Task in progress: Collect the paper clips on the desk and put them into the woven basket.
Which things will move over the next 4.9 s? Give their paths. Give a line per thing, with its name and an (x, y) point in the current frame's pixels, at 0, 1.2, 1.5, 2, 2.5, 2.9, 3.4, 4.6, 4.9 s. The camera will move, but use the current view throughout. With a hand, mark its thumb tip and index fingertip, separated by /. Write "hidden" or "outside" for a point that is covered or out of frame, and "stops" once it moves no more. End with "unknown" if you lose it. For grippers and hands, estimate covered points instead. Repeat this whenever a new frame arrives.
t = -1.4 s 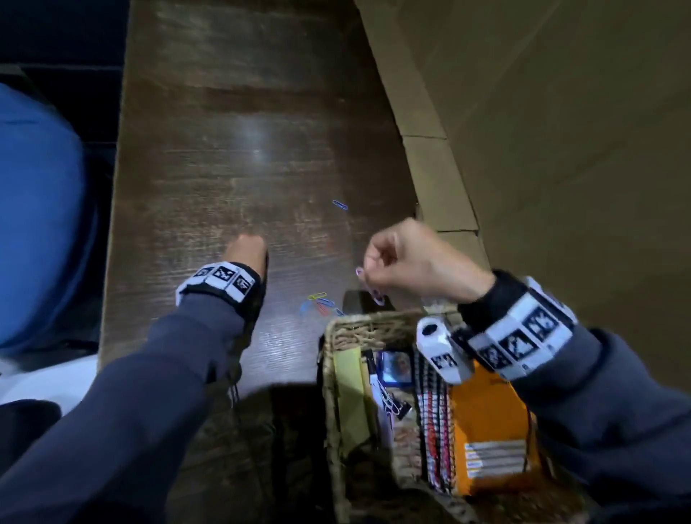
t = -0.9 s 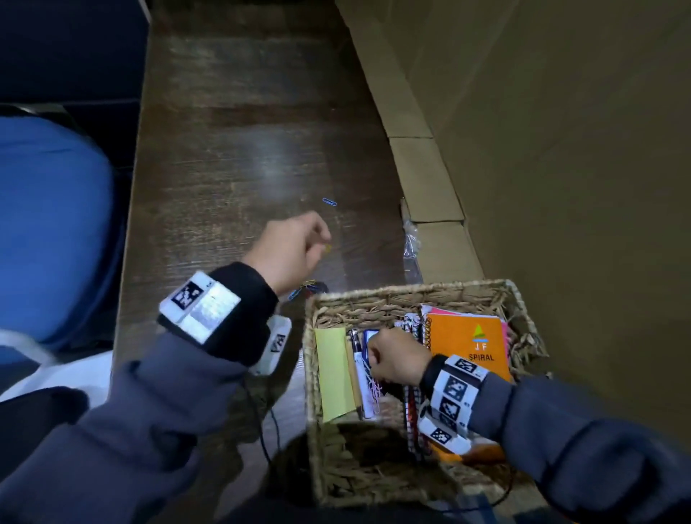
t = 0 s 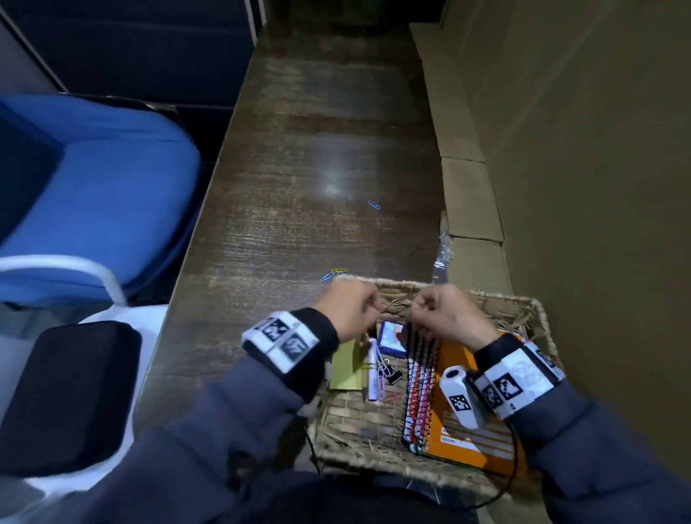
green paper clip: hidden hidden (288, 286) (308, 258) (343, 249) hidden hidden hidden hidden
left hand: (376, 307)/(378, 305) (278, 365)/(272, 360) (287, 284)/(289, 286) (306, 255)/(308, 256) (340, 254)/(352, 243) (381, 336)/(387, 323) (385, 352)/(384, 332) (333, 275)/(327, 270) (321, 269)/(318, 272)
right hand: (412, 310)/(417, 322) (370, 204)/(378, 206) (369, 210)/(376, 212) (382, 185)/(380, 183) (391, 335)/(390, 348) (399, 342)/(405, 353) (425, 331)/(431, 345) (362, 236)/(362, 234) (358, 216)/(357, 220)

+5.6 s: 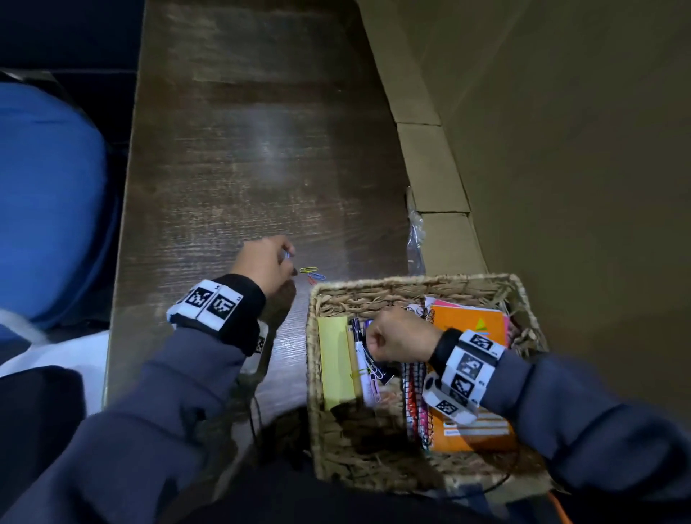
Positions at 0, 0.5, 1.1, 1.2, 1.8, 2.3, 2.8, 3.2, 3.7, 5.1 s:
yellow paper clip: (308, 269) (308, 269) (308, 269) (308, 269) (308, 269) (315, 244) (322, 217) (334, 221) hidden hidden
blue paper clip: (317, 277) (317, 277) (317, 277) (317, 277) (317, 277) (317, 277) (313, 259) (309, 243) (304, 220) hidden
left hand: (287, 259)/(293, 252) (401, 339)/(400, 333) (394, 314)/(385, 310) (376, 275)/(370, 279) (268, 279)/(281, 279) (259, 264)/(268, 263) (319, 267)/(323, 269) (321, 270)/(325, 270) (311, 223)/(313, 221) (282, 263)/(283, 261)
right hand: (378, 345)/(378, 354) (411, 325)/(419, 337) (400, 327)/(407, 336) (395, 327)/(396, 335) (311, 214)/(309, 218) (304, 266)/(306, 264) (329, 218)/(328, 218) (341, 224)/(342, 222) (372, 344)/(371, 354) (357, 227)/(355, 232)

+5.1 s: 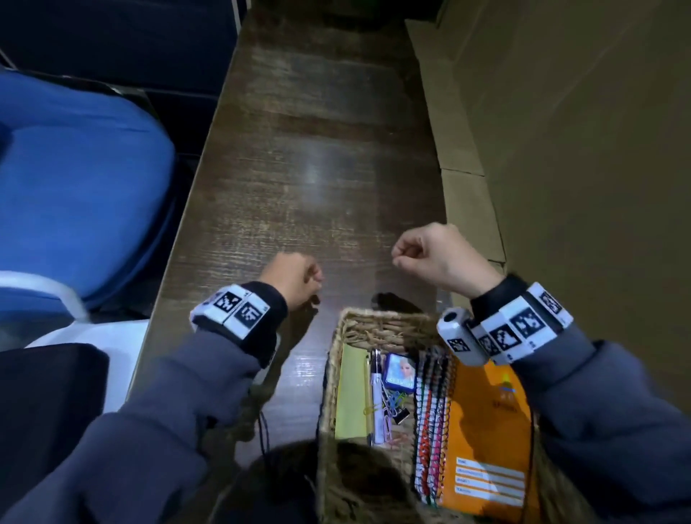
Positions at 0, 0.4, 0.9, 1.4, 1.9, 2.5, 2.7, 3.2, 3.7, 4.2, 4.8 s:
left hand: (318, 282)/(319, 280) (333, 296)/(339, 293) (328, 299)/(335, 304) (315, 278)/(313, 280) (296, 284)/(304, 284) (399, 345)/(398, 341) (401, 377)/(397, 373) (406, 367)/(392, 365) (330, 328)/(350, 307) (336, 320)/(345, 322) (351, 293)/(357, 285)
right hand: (396, 259)/(393, 264) (356, 276)/(357, 279) (359, 311)/(356, 298) (361, 313)/(357, 300) (352, 271)/(365, 270) (399, 393)/(410, 402) (402, 384)/(424, 390) (431, 376)/(453, 391) (417, 267)/(423, 279) (401, 281)/(404, 290) (442, 336)/(446, 348)

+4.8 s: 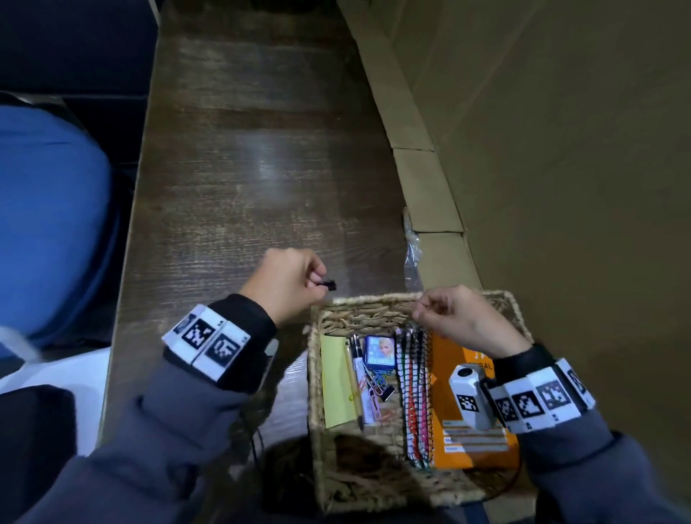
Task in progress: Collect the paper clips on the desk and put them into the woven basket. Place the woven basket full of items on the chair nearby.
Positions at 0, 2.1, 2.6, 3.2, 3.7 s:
woven basket with stationery: (426, 398) (353, 380) (21, 480) outside outside
left hand: (320, 285)/(325, 277) outside outside outside outside

